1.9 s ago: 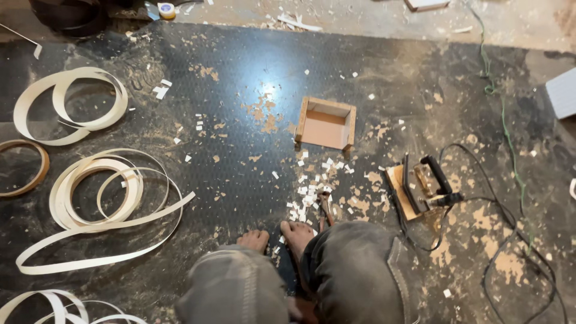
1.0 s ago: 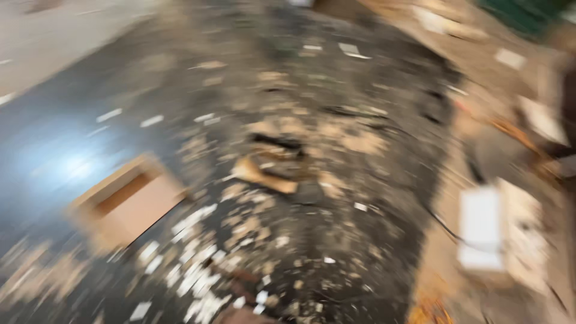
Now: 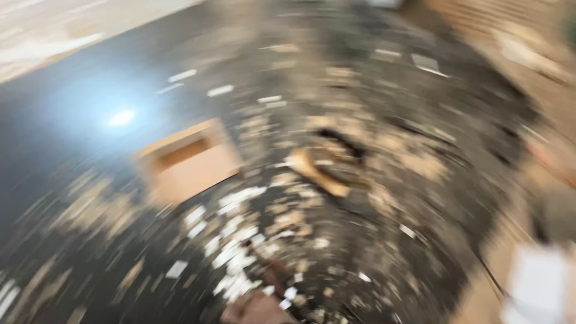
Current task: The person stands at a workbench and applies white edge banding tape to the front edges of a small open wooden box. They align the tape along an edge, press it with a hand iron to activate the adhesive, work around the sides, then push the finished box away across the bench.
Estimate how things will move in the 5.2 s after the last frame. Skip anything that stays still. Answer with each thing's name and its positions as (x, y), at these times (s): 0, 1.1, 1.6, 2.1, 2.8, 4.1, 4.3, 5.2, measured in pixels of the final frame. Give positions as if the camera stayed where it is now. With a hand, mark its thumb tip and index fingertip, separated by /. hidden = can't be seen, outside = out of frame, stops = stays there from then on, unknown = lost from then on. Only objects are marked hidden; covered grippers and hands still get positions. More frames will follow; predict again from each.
small open wooden box: (189, 164) (189, 164) (178, 211) (174, 219) (178, 276) (177, 259) (177, 259) (179, 249)
right hand: (243, 314)/(230, 308) (249, 141)/(253, 113) (229, 182)/(217, 157) (214, 220)/(224, 186) (221, 211)/(215, 196) (223, 218)/(218, 199) (271, 267)/(262, 260) (222, 259)/(199, 251)

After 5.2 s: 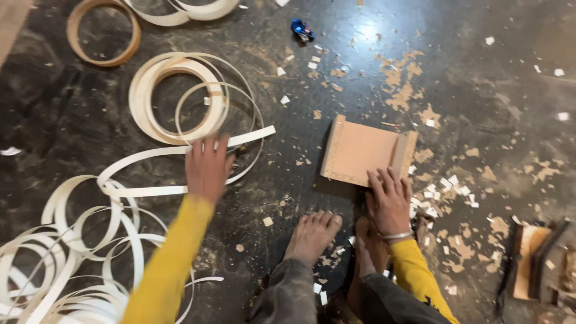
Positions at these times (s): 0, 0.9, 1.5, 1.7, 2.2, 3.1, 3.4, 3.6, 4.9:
long white edge banding strip: (180, 150) (260, 166) (208, 152) (277, 181) (294, 176) (225, 174) (210, 227) (252, 156) (214, 170)
left hand: (229, 165)/(224, 149) (316, 226)/(324, 211) (312, 233)/(321, 219) (316, 235)/(326, 220) (320, 237)/(330, 222) (322, 233)/(330, 219) (323, 232)/(324, 221) (321, 235)/(329, 220) (298, 61)/(261, 18)
right hand: (368, 193)/(371, 171) (415, 198)/(420, 185) (399, 167)/(409, 152) (424, 191)/(431, 177) (339, 239)/(335, 233) (343, 234)/(339, 230) (381, 235)/(377, 215) (389, 233)/(386, 215) (350, 239)/(350, 224)

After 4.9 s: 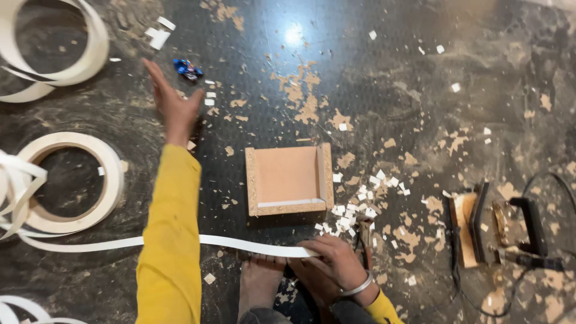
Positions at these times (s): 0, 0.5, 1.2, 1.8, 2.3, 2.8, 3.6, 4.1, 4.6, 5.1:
long white edge banding strip: (135, 241) (120, 252) (141, 245) (131, 251) (144, 259) (153, 264) (251, 268) (287, 268) (177, 224) (186, 196)
small shiny blue wrapper: (188, 69) (188, 69) (101, 20) hidden hidden hidden hidden hidden hidden hidden
pile of small white tape offcuts: (358, 205) (358, 205) (358, 205) (358, 205) (358, 205) (358, 205) (348, 217) (354, 225) stops
left hand: (206, 94)/(148, 62) (162, 113)/(170, 108) (155, 82)/(161, 77) (153, 87)/(165, 75) (245, 30)/(266, 43) (279, 58)/(293, 61) (378, 180)/(358, 196) (390, 74)/(390, 73) (284, 217)/(279, 214) (278, 212)/(279, 199)
right hand: (308, 259)/(303, 244) (309, 265)/(302, 248) (303, 263)/(298, 247) (301, 269)/(296, 252) (306, 282)/(299, 256) (304, 288)/(299, 272) (297, 281)/(294, 264) (286, 274)/(286, 257) (296, 231)/(299, 213) (315, 220)/(314, 207)

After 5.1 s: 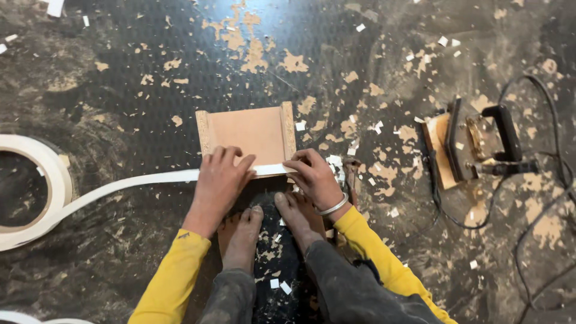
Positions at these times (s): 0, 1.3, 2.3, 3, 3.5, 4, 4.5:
small open wooden box: (247, 140) (247, 140) (247, 140) (244, 121) (229, 115) (145, 124) (173, 126)
long white edge banding strip: (148, 178) (157, 175) (157, 195) (173, 175) (164, 162) (116, 207) (134, 208)
pile of small white tape offcuts: (337, 167) (337, 167) (337, 167) (337, 167) (337, 152) (395, 40) (394, 20)
left hand: (253, 175)/(251, 161) (264, 176)/(263, 165) (262, 177)/(258, 168) (261, 159)/(256, 151) (246, 151)/(241, 144) (185, 153)/(177, 148) (211, 162)/(205, 153)
right hand: (292, 175)/(287, 163) (293, 174)/(295, 161) (290, 168)/(289, 156) (305, 228)/(290, 225) (299, 200)/(289, 194) (316, 102)/(300, 98) (334, 98)/(319, 96)

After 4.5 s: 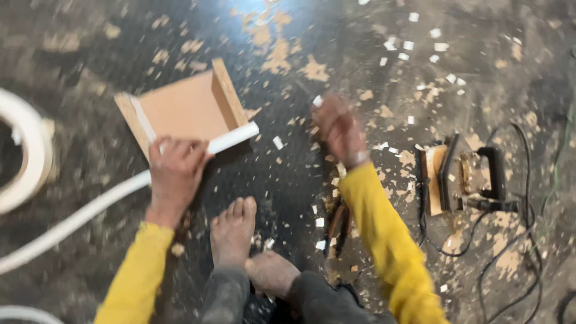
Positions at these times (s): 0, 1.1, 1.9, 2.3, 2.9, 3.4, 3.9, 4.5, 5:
small open wooden box: (184, 112) (202, 112) (201, 115) (254, 107) (283, 113) stops
long white edge banding strip: (117, 192) (133, 180) (132, 190) (164, 167) (159, 141) (175, 147) (194, 146) (175, 147) (171, 149)
black-handled electric iron: (472, 176) (472, 176) (472, 176) (472, 176) (472, 176) (472, 176) (472, 176) (452, 182) (348, 158)
red-handled pincers: (337, 225) (385, 261) (365, 255) stops
pile of small white tape offcuts: (414, 50) hidden (433, 74) (430, 80) stops
left hand: (209, 155)/(204, 144) (209, 159)/(203, 151) (214, 159)/(208, 149) (267, 145)/(267, 136) (276, 150)/(277, 140) (270, 156)/(274, 144) (262, 154)/(263, 144) (268, 158)/(270, 146) (278, 157)/(278, 146)
right hand: (343, 111)/(328, 106) (319, 246)/(313, 245) (369, 93)/(365, 83) (296, 157)/(294, 134) (301, 152)/(300, 140) (331, 164)/(345, 142) (389, 288)/(408, 281) (452, 160)/(462, 161) (339, 161)/(352, 144)

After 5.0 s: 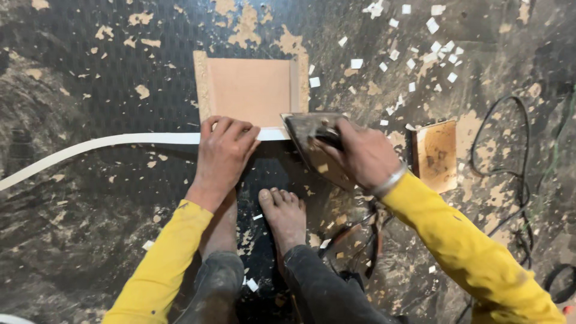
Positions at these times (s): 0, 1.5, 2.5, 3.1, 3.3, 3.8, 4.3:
long white edge banding strip: (135, 139) (94, 167) (108, 158) (102, 164) (104, 168) (66, 183) (28, 237)
black-handled electric iron: (326, 146) (236, 134) (307, 133) (237, 133) (239, 133) (238, 134) (255, 134)
left hand: (257, 143)/(256, 131) (216, 148)/(211, 144) (210, 146)/(208, 142) (207, 149)/(198, 135) (199, 146)/(194, 137) (197, 144)/(197, 143) (178, 138)/(159, 116)
right hand: (322, 145)/(337, 126) (228, 142)/(258, 127) (308, 145)/(327, 127) (219, 146)/(248, 131) (211, 147)/(236, 134) (219, 142)/(247, 129) (259, 138)/(279, 127)

